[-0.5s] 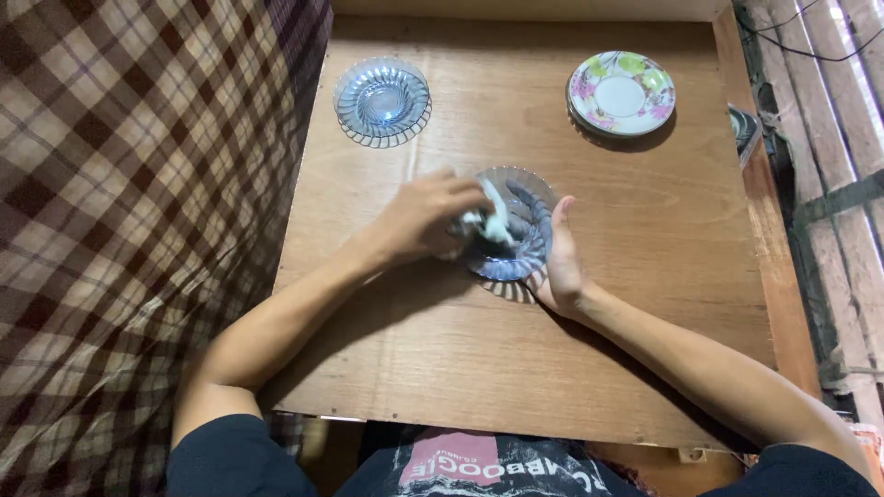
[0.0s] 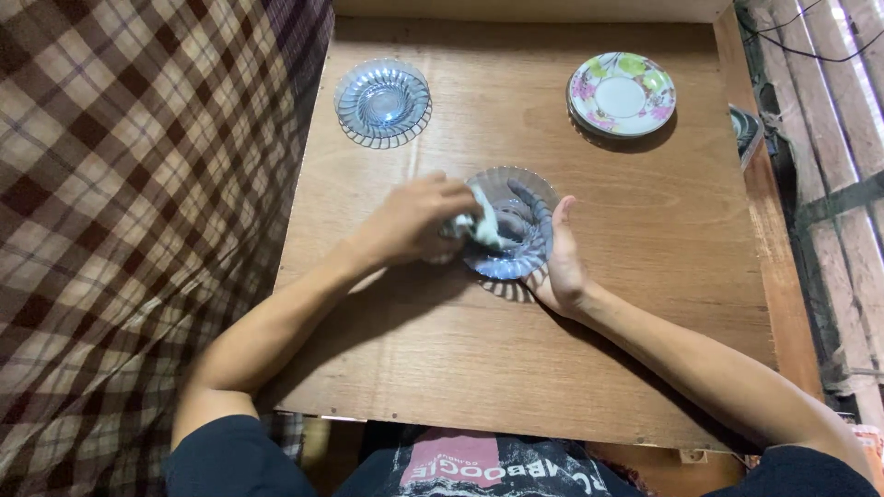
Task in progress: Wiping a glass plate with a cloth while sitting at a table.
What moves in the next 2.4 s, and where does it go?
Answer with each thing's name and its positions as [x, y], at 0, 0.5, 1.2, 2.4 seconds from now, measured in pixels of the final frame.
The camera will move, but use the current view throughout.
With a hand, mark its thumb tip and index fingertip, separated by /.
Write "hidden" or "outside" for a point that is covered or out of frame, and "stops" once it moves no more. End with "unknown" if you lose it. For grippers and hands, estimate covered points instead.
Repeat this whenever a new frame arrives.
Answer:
pale green cloth: [477, 220] [478, 220] [482, 208] [496, 208]
left hand: [455, 240]/[474, 214] [455, 240]/[467, 211] [463, 232]/[481, 205] [473, 225]/[499, 201]

